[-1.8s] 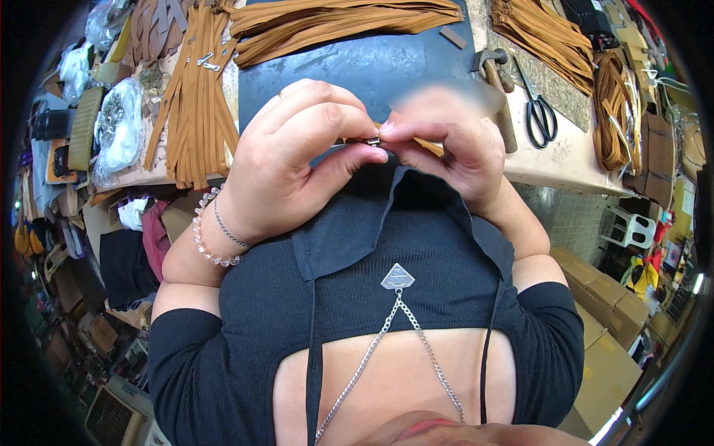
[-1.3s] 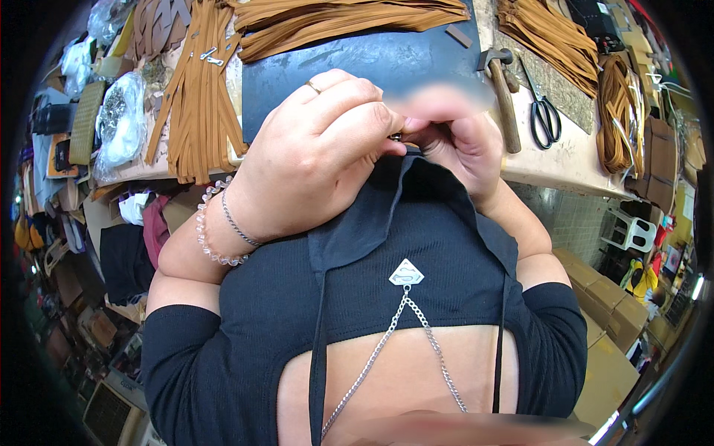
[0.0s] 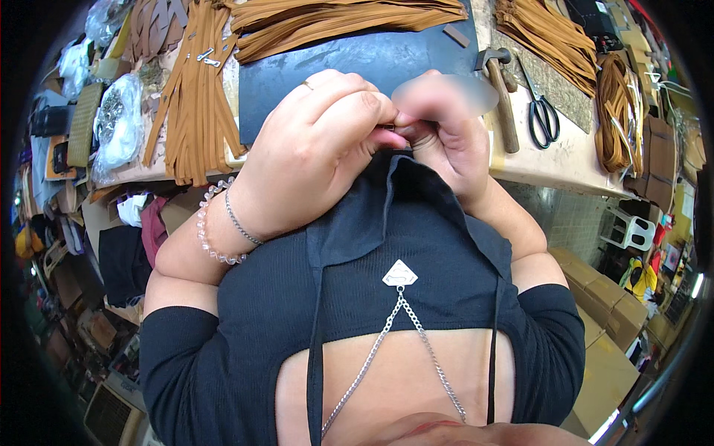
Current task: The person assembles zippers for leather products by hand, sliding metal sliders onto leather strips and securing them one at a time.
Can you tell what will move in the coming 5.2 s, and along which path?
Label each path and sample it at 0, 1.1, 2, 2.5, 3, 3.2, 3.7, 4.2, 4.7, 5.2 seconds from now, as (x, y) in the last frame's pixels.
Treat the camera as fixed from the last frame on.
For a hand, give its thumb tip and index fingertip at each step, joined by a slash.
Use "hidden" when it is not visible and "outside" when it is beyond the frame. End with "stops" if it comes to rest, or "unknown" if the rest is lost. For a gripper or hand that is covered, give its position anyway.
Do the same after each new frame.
brown zipper tape: hidden (394, 144) (387, 133) (395, 135) (384, 137) (375, 127) (391, 133) (388, 119) (367, 97) (373, 112)
metal zipper slider: (389, 128) (383, 146) (385, 136) (383, 139) hidden hidden hidden (392, 123) (385, 114) (379, 104)
left hand: (391, 144)/(386, 119) (354, 129)/(374, 124) (374, 126)/(380, 107) (359, 147)/(367, 131) (365, 152)/(369, 131) (363, 142)/(366, 123) (360, 112)/(354, 110) (361, 110)/(368, 98) (349, 97)/(346, 100) (339, 77)/(362, 80)
right hand: (399, 128)/(402, 118) (397, 145)/(396, 128) (397, 130)/(395, 121) (394, 147)/(417, 121) (388, 153)/(406, 128) (383, 139)/(398, 118) (366, 153)/(386, 129) (367, 135)/(386, 125) (360, 118)/(372, 114) (375, 122)/(394, 131)

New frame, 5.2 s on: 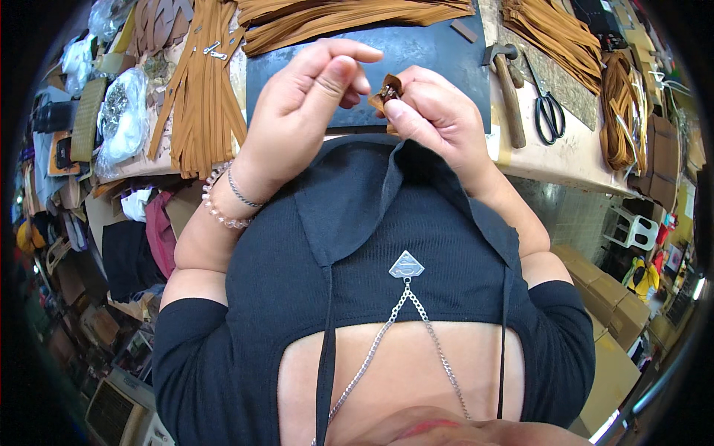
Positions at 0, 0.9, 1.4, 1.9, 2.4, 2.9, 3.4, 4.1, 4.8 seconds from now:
brown zipper tape: (384, 103) (392, 102) (384, 119) (405, 127) (410, 113) (413, 108) (413, 106) (403, 107) (400, 104)
metal zipper slider: (389, 95) (384, 101) (390, 123) (403, 108) (399, 118) (398, 114) (400, 112) (407, 125) (415, 128)
left hand: (351, 67)/(373, 70) (366, 106)/(366, 93) (368, 132)/(373, 117) (372, 121)/(393, 101) (381, 128)/(381, 108) (378, 129)/(367, 116) (383, 124)/(370, 115) (380, 129)/(395, 106) (389, 133)/(397, 113)
right hand: (386, 112)/(404, 121) (396, 122)/(399, 82) (401, 132)/(399, 102) (412, 123)/(418, 89) (414, 128)/(430, 108) (406, 125)/(445, 120) (404, 122)/(444, 124) (410, 125)/(457, 136) (412, 135)/(459, 130)

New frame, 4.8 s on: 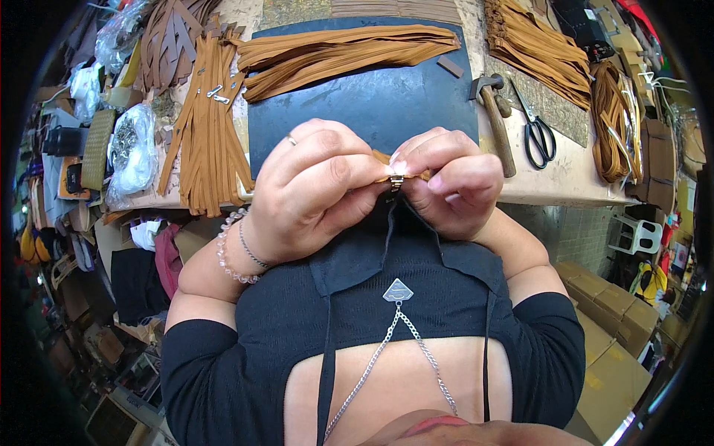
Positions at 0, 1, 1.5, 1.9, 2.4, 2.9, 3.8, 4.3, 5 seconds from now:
metal zipper slider: (396, 182) (396, 190) (395, 189) (399, 167) (402, 196) (406, 199) (399, 207) (404, 201) (395, 215)
left hand: (374, 187)/(379, 171) (373, 196)/(380, 177) (377, 193)/(379, 180) (383, 178)/(387, 156) (364, 194)/(387, 183) (380, 201)/(384, 186) (364, 205)/(388, 194) (379, 227)/(381, 187) (376, 219)/(389, 199)
right hand: (396, 186)/(435, 183) (399, 191)/(423, 186) (393, 186)/(429, 191) (400, 173)/(440, 172) (399, 194)/(437, 197) (412, 187)/(445, 196) (395, 204)/(423, 195) (407, 208)/(439, 198) (403, 204)/(447, 199)

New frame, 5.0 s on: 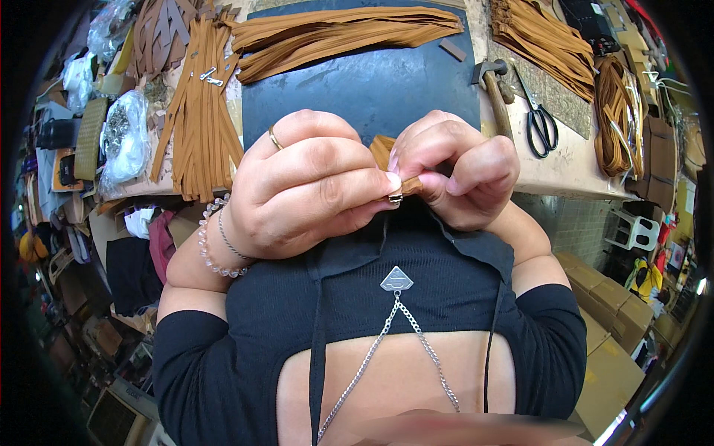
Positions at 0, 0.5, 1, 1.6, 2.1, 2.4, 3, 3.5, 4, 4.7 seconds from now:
brown zipper tape: (382, 152) (372, 152) (371, 151) (375, 150) (372, 149) (372, 149) (406, 173) (413, 180) (409, 175) (408, 172)
metal zipper slider: (395, 198) (393, 191) (393, 197) (394, 203) (395, 206) (392, 205) (389, 187) (396, 192) (395, 188) (391, 182)
left hand: (374, 203)/(389, 181) (376, 202)/(382, 179) (373, 206)/(384, 184) (375, 212)/(386, 193) (376, 214)/(387, 194) (376, 216)/(385, 193) (385, 212)/(380, 173) (385, 207)/(387, 181) (385, 210)/(385, 179) (387, 197)/(380, 170)
right hand: (404, 187)/(451, 183) (398, 186)/(434, 179) (400, 191)/(438, 189) (400, 194)/(444, 189) (402, 195)/(446, 194) (399, 196)/(439, 192) (388, 178)/(381, 165) (391, 185)/(381, 175) (388, 184)/(383, 168) (383, 180)/(379, 166)

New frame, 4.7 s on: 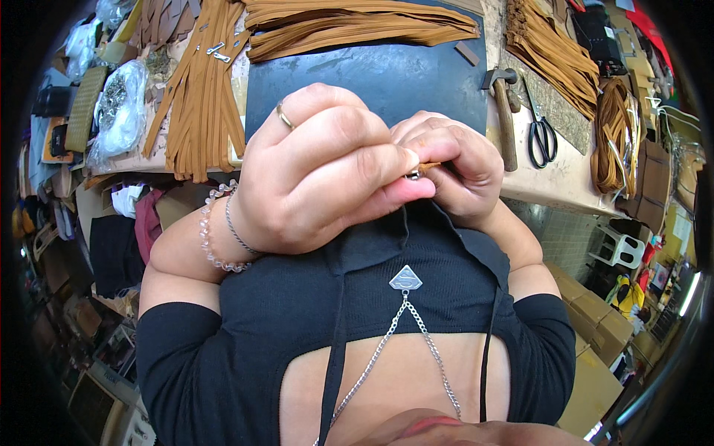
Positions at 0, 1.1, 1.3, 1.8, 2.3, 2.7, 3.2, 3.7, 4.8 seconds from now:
brown zipper tape: (428, 166) (399, 137) (398, 135) (405, 128) (411, 139) (416, 148) (422, 159) (396, 129) (407, 136)
metal zipper slider: (413, 175) (382, 145) (384, 144) (407, 134) (410, 161) (407, 165) (404, 159) (413, 159) (401, 145)
left hand: (404, 190)/(406, 161) (377, 167)/(362, 142) (379, 163)/(362, 142) (390, 154)/(378, 134) (380, 158)/(386, 143) (381, 162)/(379, 146) (387, 148)/(380, 147) (382, 162)/(391, 142) (382, 148)/(380, 132)
right hand: (399, 173)/(399, 158) (392, 157)/(397, 142) (392, 154)/(397, 142) (403, 136)/(399, 130) (419, 152)/(408, 134) (417, 160)/(409, 144) (431, 146)/(407, 140) (412, 158)/(428, 147) (406, 157)/(424, 122)

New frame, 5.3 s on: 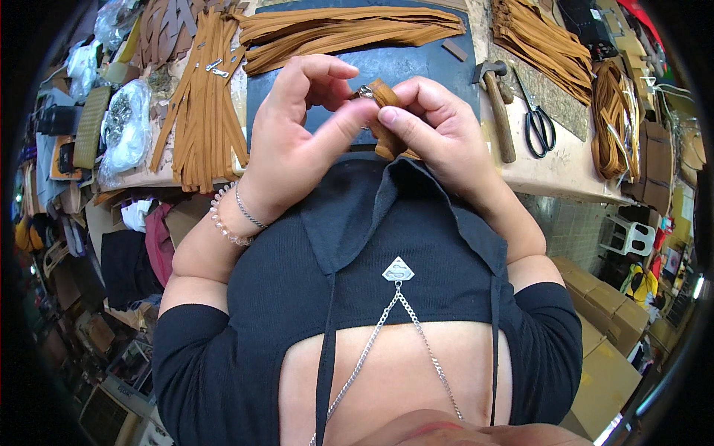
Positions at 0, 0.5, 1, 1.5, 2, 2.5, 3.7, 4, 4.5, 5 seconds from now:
brown zipper tape: (386, 134) (387, 137) (384, 139) (358, 143) (284, 86) (276, 111) (360, 100) (361, 104) (359, 110) (323, 156)
metal zipper slider: (364, 91) (368, 99) (353, 86) (338, 73) stops
left hand: (371, 119)/(363, 84) (349, 88)/(354, 81) (346, 77)/(346, 62) (385, 120)/(386, 114) (278, 99)/(274, 86) (369, 83)/(362, 68) (373, 105)/(373, 106) (371, 110)/(373, 111) (372, 110)/(375, 116) (370, 114)/(373, 118)
right hand: (382, 119)/(376, 111) (388, 118)/(391, 119) (412, 91)/(406, 94) (414, 89)/(410, 50) (430, 94)/(432, 61) (423, 119)/(424, 106) (387, 101)/(384, 100) (393, 103)/(384, 105) (392, 105)/(383, 109) (400, 115)/(401, 103)

